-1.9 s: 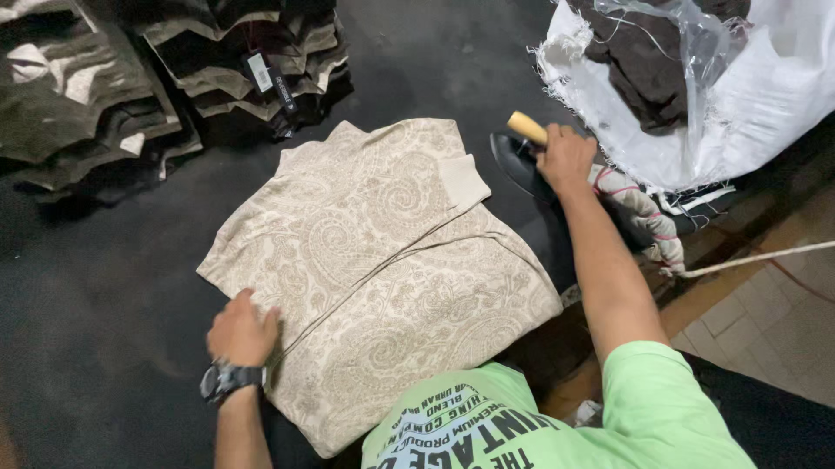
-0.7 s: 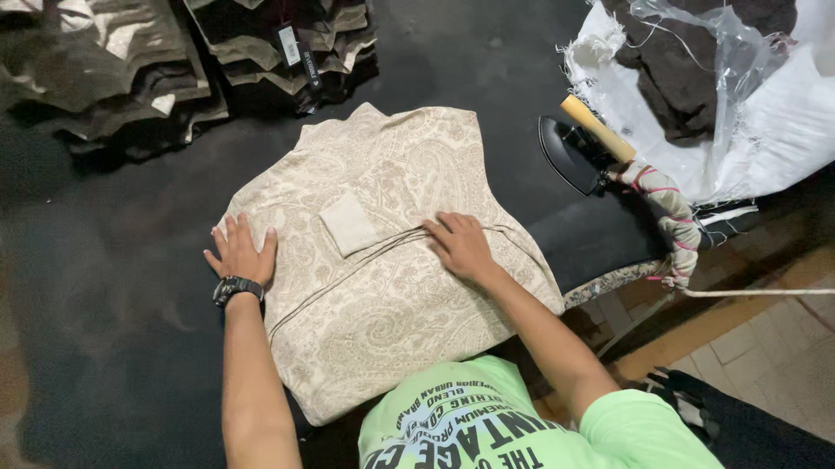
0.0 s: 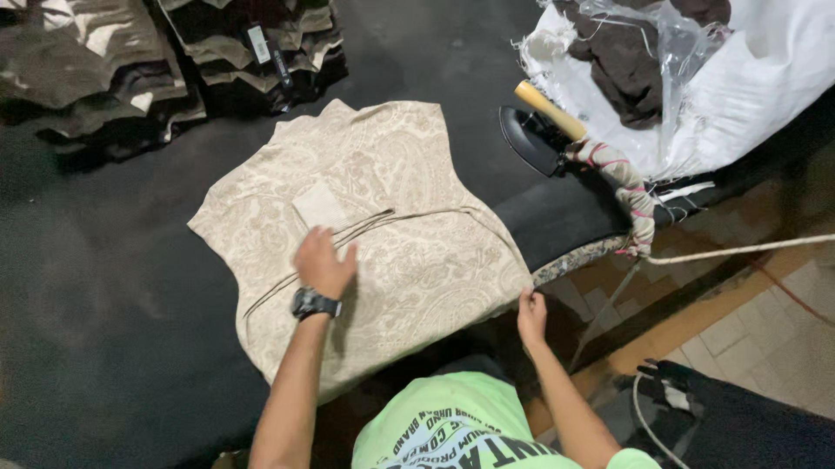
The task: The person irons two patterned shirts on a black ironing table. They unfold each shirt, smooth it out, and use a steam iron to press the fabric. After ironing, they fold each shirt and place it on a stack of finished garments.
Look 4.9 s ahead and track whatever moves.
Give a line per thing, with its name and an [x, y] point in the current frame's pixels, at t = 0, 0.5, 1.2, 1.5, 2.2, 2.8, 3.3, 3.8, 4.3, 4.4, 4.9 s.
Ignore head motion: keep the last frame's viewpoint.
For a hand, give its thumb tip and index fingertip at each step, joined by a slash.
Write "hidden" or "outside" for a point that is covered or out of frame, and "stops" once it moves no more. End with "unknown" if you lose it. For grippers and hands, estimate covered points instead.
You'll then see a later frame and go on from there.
beige paisley zip-neck shirt: [368, 245] [343, 245] [313, 253] [327, 257] [335, 251] [322, 247] [328, 250] [336, 275] [325, 247] [337, 242] [356, 235]
left hand: [353, 244]/[329, 228] [428, 153]/[421, 153] [340, 146]/[319, 132] [351, 121]/[338, 132] [374, 107]/[368, 116] [356, 187]/[335, 173] [316, 379]/[283, 392] [346, 413]/[356, 417] [231, 259]/[233, 275] [243, 243]/[241, 249] [320, 212]/[315, 213]
right hand: [524, 282]/[521, 289] [512, 333]/[509, 327] [444, 334]/[449, 334] [458, 341]/[461, 344] [464, 346]/[467, 347] [465, 330]/[470, 326] [454, 343]/[467, 335] [357, 461]/[341, 414] [356, 403]/[358, 392] [374, 385]/[376, 381] [398, 373]/[399, 376]

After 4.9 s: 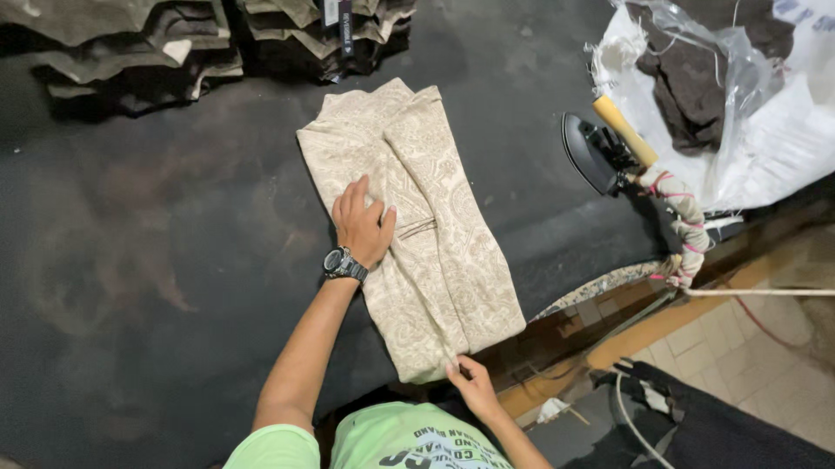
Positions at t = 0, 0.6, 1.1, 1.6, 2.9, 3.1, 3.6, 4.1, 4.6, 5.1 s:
beige paisley zip-neck shirt: [410, 232] [420, 228] [411, 230] [397, 226] [392, 230] [392, 228] [419, 230] [411, 222] [409, 226] [407, 233]
left hand: [394, 213]/[383, 212] [327, 149]/[302, 145] [321, 149]/[314, 147] [382, 183]/[372, 172] [319, 120]/[308, 127] [314, 121]/[301, 117] [410, 201]/[395, 176] [410, 349]/[404, 351] [401, 353]/[393, 359] [403, 358]/[384, 360]
right hand: [447, 370]/[446, 372] [440, 304]/[448, 303] [389, 165]/[399, 159] [387, 156]/[394, 145] [372, 92]/[380, 94] [386, 81]/[393, 75] [469, 338]/[472, 335] [470, 338]/[473, 324] [445, 325]/[445, 320] [459, 344]/[463, 332]

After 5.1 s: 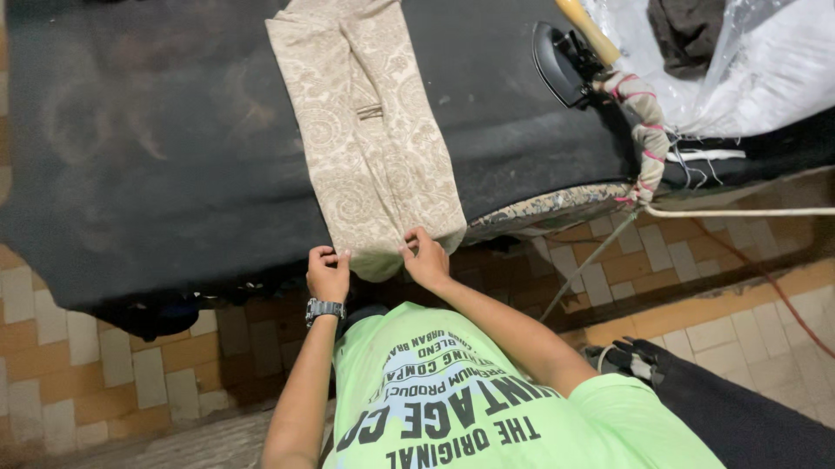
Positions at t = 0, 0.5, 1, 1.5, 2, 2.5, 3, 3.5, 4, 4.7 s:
beige paisley zip-neck shirt: [368, 128] [374, 130] [371, 143] [372, 147] [366, 133] [366, 137] [372, 122] [360, 119] [360, 124] [357, 94]
left hand: [348, 252]/[330, 251] [355, 250]/[352, 252] [373, 274]/[364, 267] [362, 303]/[375, 284] [354, 264]/[353, 258] [349, 255]/[333, 261] [339, 272]/[328, 251] [267, 70]/[275, 74] [288, 66]/[288, 74] [300, 158]/[299, 161]
right hand: [402, 249]/[409, 239] [452, 235]/[460, 231] [431, 262]/[438, 243] [452, 267]/[448, 264] [451, 228]/[462, 229] [452, 227]/[470, 226] [487, 230]/[481, 211] [431, 56]/[429, 55] [413, 48]/[419, 60] [433, 119]/[431, 123]

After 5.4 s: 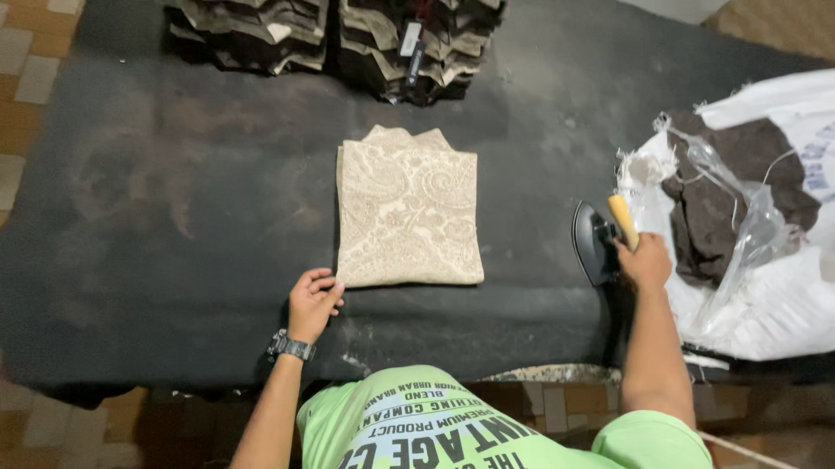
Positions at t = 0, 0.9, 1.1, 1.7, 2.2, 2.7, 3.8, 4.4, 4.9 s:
beige paisley zip-neck shirt: [408, 211] [394, 226] [399, 206] [405, 228] [401, 217] [396, 225] [396, 240] [395, 253] [392, 251]
black steam iron with wooden handle: [601, 240] [379, 163] [383, 245] [456, 173] [495, 282] [579, 254] stops
left hand: [340, 285]/[330, 272] [325, 298]/[315, 293] [324, 300]/[315, 293] [326, 297]/[317, 292] [335, 266]/[322, 260] [341, 165]/[317, 161] [316, 235]/[313, 228] [340, 172]/[332, 178] [333, 158]/[330, 168]
right hand: [614, 237]/[638, 239] [386, 163]/[361, 118] [401, 242]/[360, 212] [457, 172]/[454, 127] [499, 308]/[502, 261] [491, 203]/[502, 199] [474, 249]/[474, 241] [460, 183]/[459, 198] [464, 174]/[462, 186]

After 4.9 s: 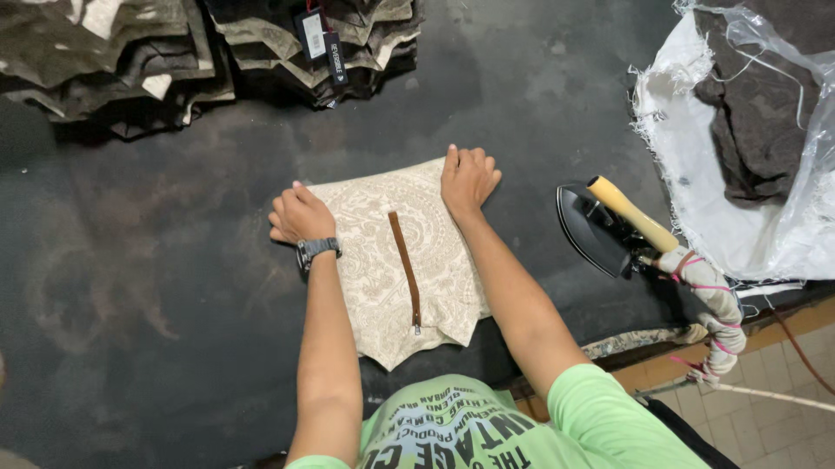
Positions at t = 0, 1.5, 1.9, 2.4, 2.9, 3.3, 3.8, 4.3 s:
beige paisley zip-neck shirt: [399, 261] [396, 245] [400, 244] [400, 244] [400, 244] [391, 249] [396, 251] [405, 298]
black steam iron with wooden handle: [603, 227] [603, 227] [603, 227] [530, 203] [409, 157] [404, 160] [396, 167] [340, 200]
left hand: [300, 184]/[302, 192] [440, 280]/[429, 258] [485, 290]/[469, 250] [482, 296]/[469, 251] [378, 220]/[357, 205] [298, 169]/[288, 182] [294, 169]/[292, 177] [338, 298]/[329, 302]
right hand: [451, 149]/[454, 161] [487, 290]/[492, 295] [549, 264]/[557, 262] [553, 202]/[555, 169] [431, 170]/[410, 114] [411, 159]/[417, 130] [404, 167]/[401, 139] [344, 219]/[334, 165]

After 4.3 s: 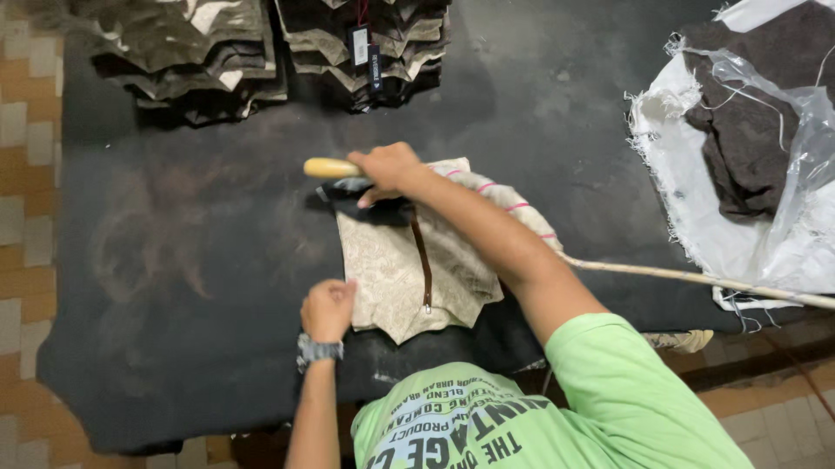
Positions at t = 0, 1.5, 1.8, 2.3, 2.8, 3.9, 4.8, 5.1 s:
beige paisley zip-neck shirt: [415, 254] [415, 254] [415, 254] [422, 258] [414, 245] outside hidden hidden
black steam iron with wooden handle: [363, 193] [388, 285] [473, 299] [611, 195] stops
left hand: [352, 283]/[344, 289] [348, 315]/[346, 314] [338, 323]/[329, 323] [361, 317]/[348, 319] [357, 299]/[358, 314] outside [444, 289]/[440, 268] [434, 284]/[425, 263]
right hand: [364, 208]/[360, 163] [416, 299]/[378, 253] [492, 324]/[474, 277] [539, 245]/[557, 243] [486, 274]/[495, 264] outside [492, 284]/[489, 273] [613, 196]/[615, 193]

